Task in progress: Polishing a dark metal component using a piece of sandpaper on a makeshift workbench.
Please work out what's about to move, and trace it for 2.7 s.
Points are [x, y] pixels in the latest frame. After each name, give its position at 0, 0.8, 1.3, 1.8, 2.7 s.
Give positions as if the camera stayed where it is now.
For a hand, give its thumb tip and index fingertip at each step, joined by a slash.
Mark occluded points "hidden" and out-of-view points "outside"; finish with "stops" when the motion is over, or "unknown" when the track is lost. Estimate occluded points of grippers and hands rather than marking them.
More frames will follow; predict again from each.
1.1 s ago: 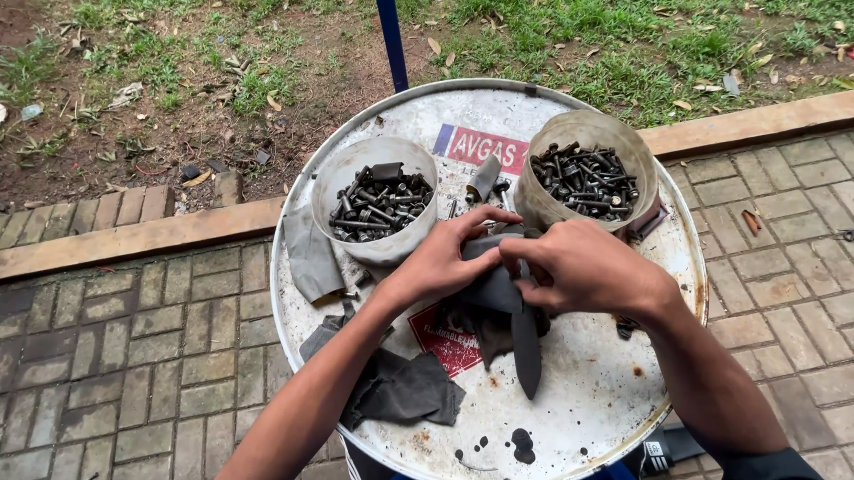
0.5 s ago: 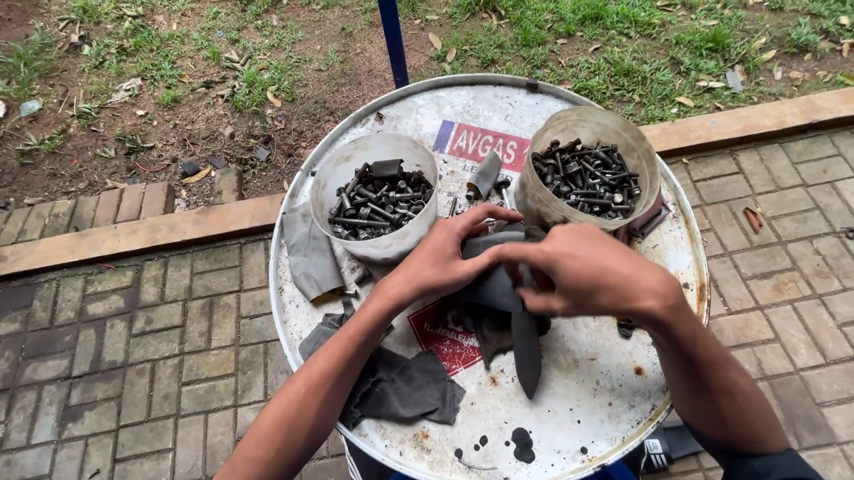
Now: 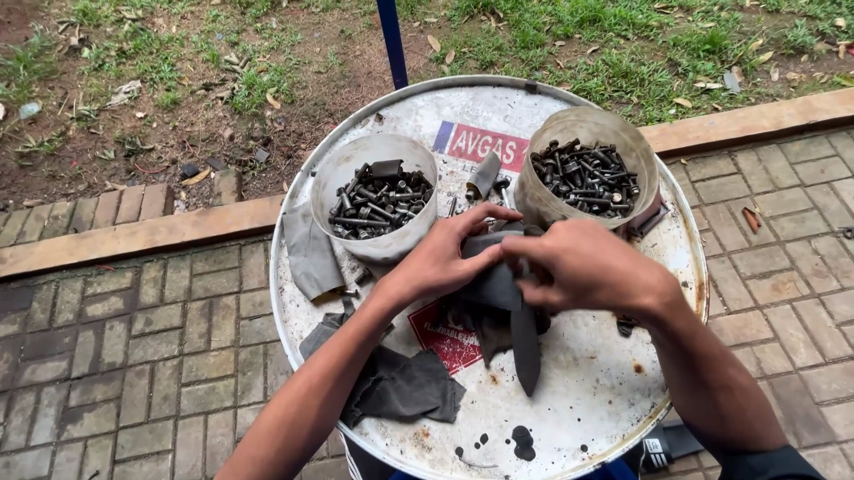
dark gray piece of sandpaper: [507, 296] [512, 287] [509, 270] [504, 269] [518, 287]
small dark metal bolt: [523, 268] [515, 242] [522, 213] [514, 222] [511, 228]
left hand: [512, 246]/[529, 211] [508, 245]/[524, 206] [501, 235]/[515, 182] [498, 228]/[501, 166] [508, 244]/[510, 222]
right hand: [529, 287]/[517, 267] [512, 246]/[516, 240] [519, 213]/[529, 209] [513, 226]/[519, 224] [503, 241]/[518, 234]

